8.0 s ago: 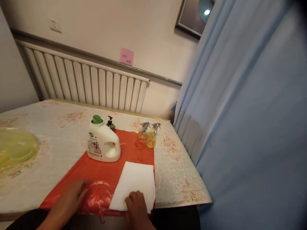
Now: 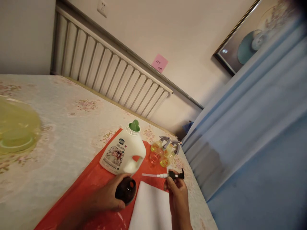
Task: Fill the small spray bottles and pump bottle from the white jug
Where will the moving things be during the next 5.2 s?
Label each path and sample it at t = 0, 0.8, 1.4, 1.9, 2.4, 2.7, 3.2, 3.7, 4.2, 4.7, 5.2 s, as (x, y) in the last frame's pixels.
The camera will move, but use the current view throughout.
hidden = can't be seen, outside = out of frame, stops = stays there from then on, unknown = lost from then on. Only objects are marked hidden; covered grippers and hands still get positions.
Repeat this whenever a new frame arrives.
black pump head with tube: (172, 176) (161, 179) (150, 183) (150, 183) hidden hidden hidden hidden hidden hidden hidden
white jug with green spout: (124, 151) (124, 151) (123, 151) (133, 129) (159, 167) (172, 191) (177, 208) (179, 211) (181, 209) (182, 208) (183, 207)

